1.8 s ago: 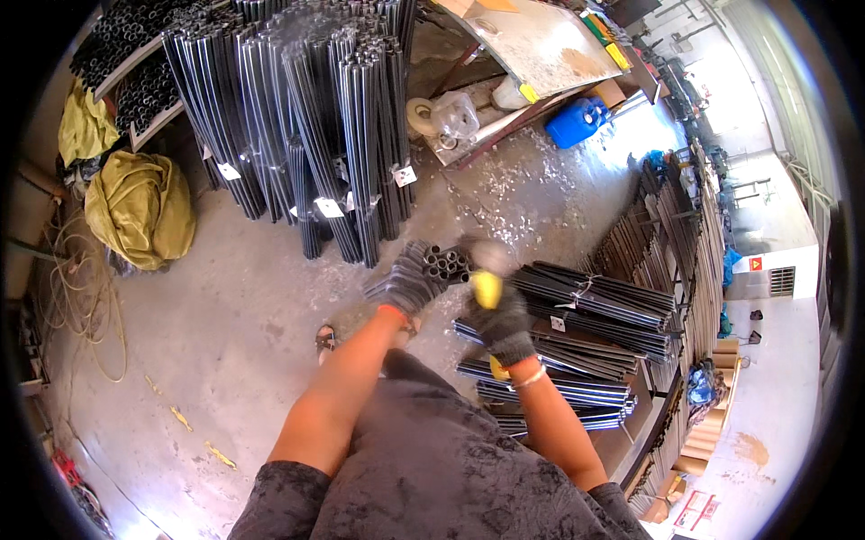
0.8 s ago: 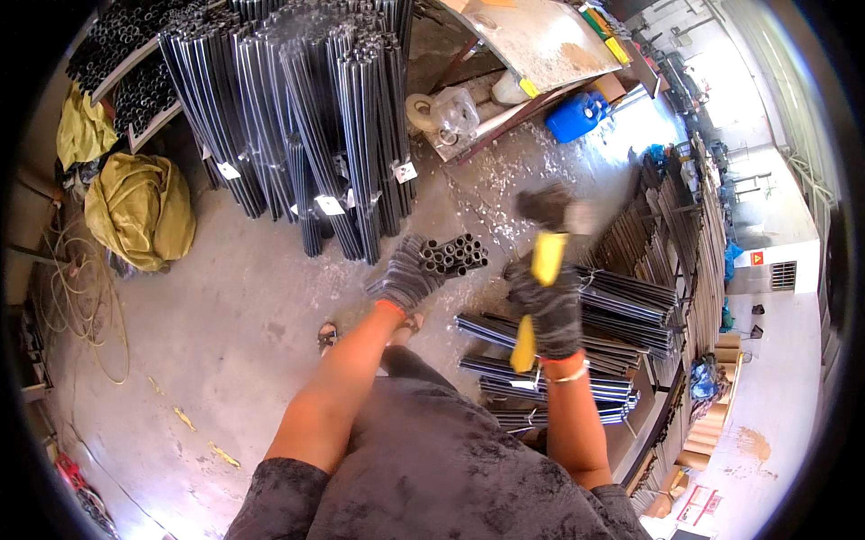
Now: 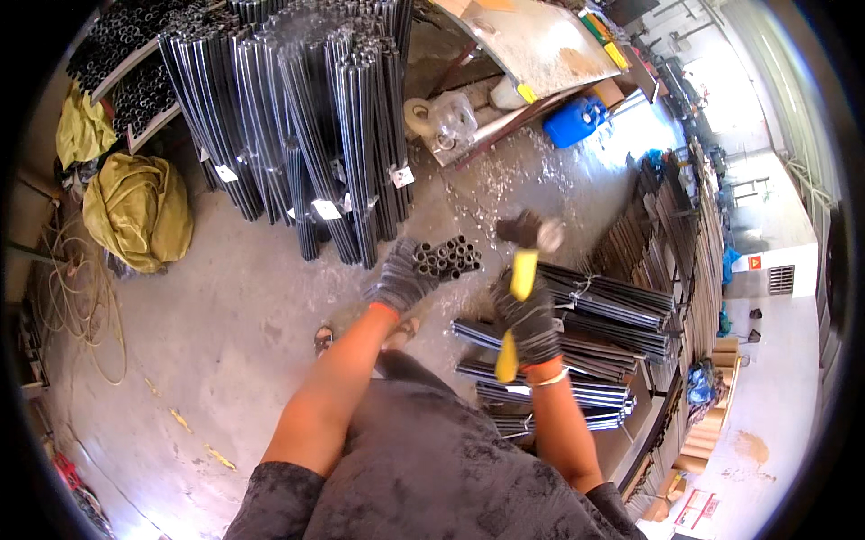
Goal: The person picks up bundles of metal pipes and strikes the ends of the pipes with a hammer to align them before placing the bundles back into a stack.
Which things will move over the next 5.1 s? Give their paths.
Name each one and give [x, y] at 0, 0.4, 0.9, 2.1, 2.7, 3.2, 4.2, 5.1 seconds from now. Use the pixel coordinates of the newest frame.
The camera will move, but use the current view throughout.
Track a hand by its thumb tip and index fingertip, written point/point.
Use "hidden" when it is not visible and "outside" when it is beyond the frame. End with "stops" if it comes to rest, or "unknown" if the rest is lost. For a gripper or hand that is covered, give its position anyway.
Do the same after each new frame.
yellow-handled hammer: [524, 270] [506, 268] [502, 275] [454, 302] [464, 294] [641, 346] [475, 304] [596, 284]
bundle of dark metal pipes: [424, 267] [424, 268] [424, 269] [419, 270] [416, 272] [425, 278] [438, 307] [436, 294]
left hand: [441, 267]/[429, 245] [434, 273]/[423, 256] [440, 268]/[438, 249] [431, 251]/[432, 249] [434, 307]/[433, 243] [437, 288]/[432, 265] [446, 301]/[454, 277] [442, 310]/[439, 279]
right hand: [494, 287]/[504, 287] [479, 287]/[493, 276] [475, 301]/[481, 292] [454, 318]/[461, 310] [437, 313]/[446, 310] [570, 328]/[599, 312] [457, 326]/[462, 302] [554, 294]/[577, 270]

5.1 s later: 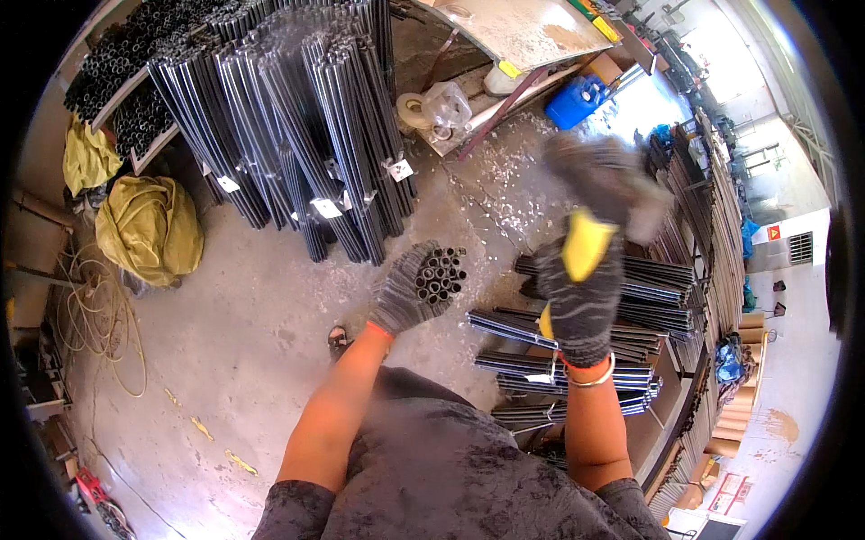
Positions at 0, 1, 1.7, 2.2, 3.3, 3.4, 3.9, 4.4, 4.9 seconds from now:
yellow-handled hammer: [588, 240] [599, 293] [537, 266] [566, 268] [501, 289] [517, 264] [508, 275] [491, 382] [405, 353]
bundle of dark metal pipes: [435, 277] [439, 270] [440, 267] [436, 266] [444, 268] [441, 265] [429, 267] [296, 222] [196, 196]
left hand: [441, 292]/[438, 261] [430, 246]/[450, 248] [430, 234]/[456, 239] [431, 246]/[447, 238] [455, 266]/[466, 249] [443, 262]/[457, 250] [433, 284]/[435, 243] [278, 210]/[264, 178] [161, 165]/[156, 144]
right hand: [543, 256]/[565, 227] [555, 285]/[558, 273] [502, 292]/[515, 278] [518, 293]/[530, 289] [498, 300]/[508, 292] [495, 292]/[504, 286] [480, 303]/[492, 298] [470, 389]/[478, 386] [386, 370]/[400, 366]

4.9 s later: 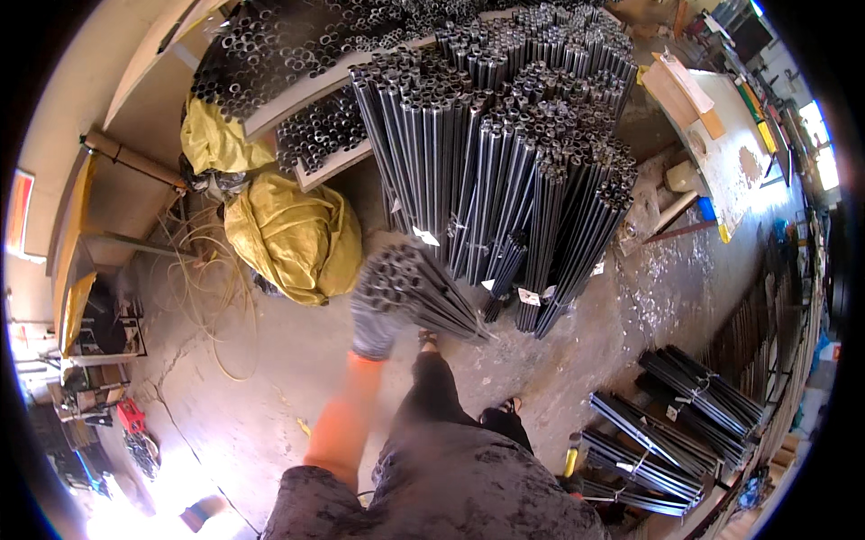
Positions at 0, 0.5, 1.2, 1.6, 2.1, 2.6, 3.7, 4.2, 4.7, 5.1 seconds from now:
yellow-handled hammer: [572, 458] [557, 435] [539, 456] [521, 461] [518, 471] [519, 453] [507, 486] [531, 485] [569, 495] [594, 476]
bundle of dark metal pipes: [419, 290] [295, 205] [345, 159] [348, 155] [347, 160] [355, 168] stops
bundle of dark metal pipes: [582, 254] [582, 254] [582, 254] [582, 254] [582, 254] [582, 254] [583, 289] [573, 335] [573, 397] [573, 399]
left hand: [423, 299]/[409, 260] [286, 198]/[253, 156] [329, 112]/[309, 96] [347, 92]/[320, 88] [334, 101]/[295, 103] [415, 154]/[380, 122] [628, 273]/[640, 241] [620, 370]/[646, 343] [622, 441]/[648, 429] [616, 443]/[630, 425]
right hand: [554, 467]/[564, 466] [541, 458]/[554, 458] [525, 460]/[540, 463] [504, 478]/[520, 482] [502, 489]/[516, 491] [507, 468]/[516, 470] [491, 493]/[491, 503] [515, 494]/[517, 502] [554, 500]/[555, 506] [585, 480]/[584, 481]

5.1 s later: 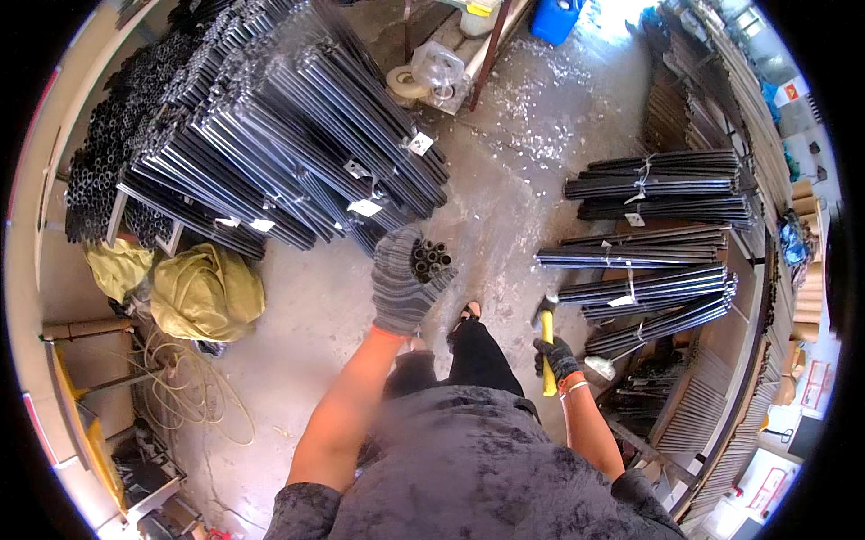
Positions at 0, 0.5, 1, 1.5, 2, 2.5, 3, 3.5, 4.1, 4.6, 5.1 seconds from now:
yellow-handled hammer: [547, 331] [701, 284] [495, 270] [588, 290] [534, 269] [479, 279] [498, 244] [510, 208] [576, 231] [470, 278] [489, 251]
bundle of dark metal pipes: [427, 261] [442, 246] [447, 247] [458, 243] [455, 251] [453, 249] stops
left hand: [448, 268]/[419, 232] [437, 257]/[422, 220] [456, 291]/[411, 220] [460, 262]/[443, 227] [453, 264]/[450, 238] [455, 259]/[458, 231] [450, 257]/[455, 235] [437, 256]/[436, 236] [450, 259]/[429, 239] [453, 269]/[423, 238] [452, 262]/[442, 247]
right hand: [535, 341]/[541, 343] [617, 287]/[659, 217] [485, 293]/[497, 269] [526, 284]/[535, 268] [510, 278]/[519, 252] [476, 292]/[493, 270] [479, 277]/[491, 265] [479, 256]/[496, 242] [491, 267]/[510, 243] [453, 310]/[465, 300] [474, 282]/[485, 249]

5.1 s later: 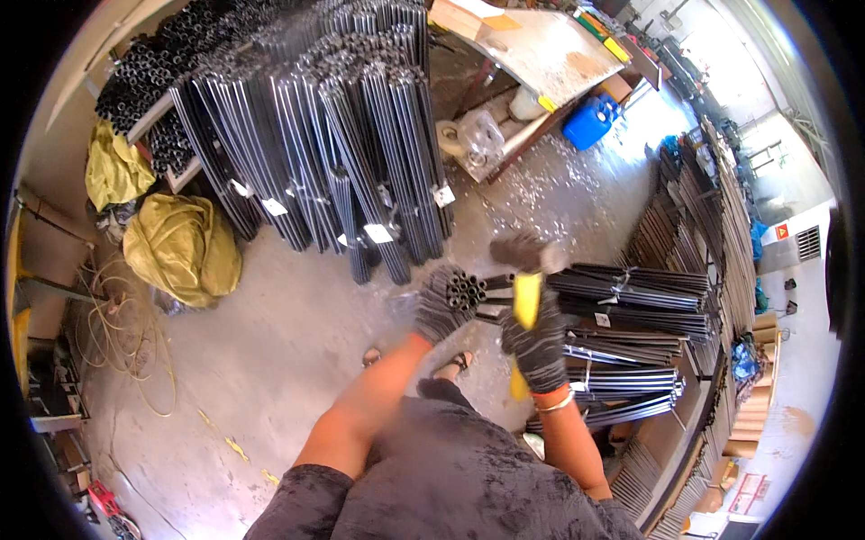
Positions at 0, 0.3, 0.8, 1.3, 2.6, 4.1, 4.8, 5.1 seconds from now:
yellow-handled hammer: [527, 294] [557, 313] [499, 304] [513, 294] [494, 315] [567, 280] [536, 335] [640, 286]
left hand: [477, 300]/[471, 286] [480, 298]/[473, 283] [486, 304]/[474, 285] [488, 305]/[474, 275] [487, 301]/[474, 272] [478, 302]/[467, 275] [484, 293]/[480, 270] [483, 294]/[474, 267]
right hand: [508, 315]/[524, 292] [515, 318]/[535, 297] [488, 319]/[503, 299] [491, 317]/[504, 305] [486, 349]/[491, 340] [528, 311]/[536, 306] [509, 347]/[516, 337] [566, 308]/[578, 296]

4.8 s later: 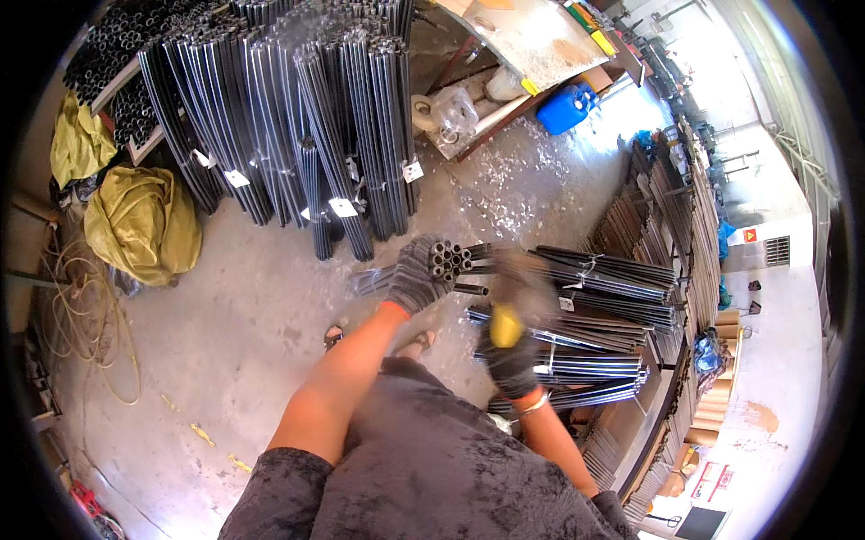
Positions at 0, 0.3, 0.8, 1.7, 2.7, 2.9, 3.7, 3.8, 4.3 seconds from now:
yellow-handled hammer: [508, 320] [626, 279] [629, 276] [456, 276] [402, 276] [427, 276] [450, 291] [440, 289] [463, 300]
bundle of dark metal pipes: [435, 266] [432, 264] [433, 265] [427, 266] [432, 262] [446, 265] [462, 268] [461, 270] [443, 275]
left hand: [453, 274]/[450, 250] [451, 275]/[444, 247] [452, 275]/[443, 250] [429, 250]/[432, 240] [419, 272]/[411, 242] [439, 277]/[430, 242] [462, 286]/[452, 275] [454, 284]/[445, 279] [478, 302]/[465, 280]
right hand: [480, 331]/[487, 321] [550, 297]/[561, 285] [557, 281]/[560, 270] [435, 309]/[449, 302] [448, 314]/[484, 273] [429, 289]/[449, 232] [456, 282]/[458, 253] [459, 279]/[455, 257] [438, 277]/[437, 261]

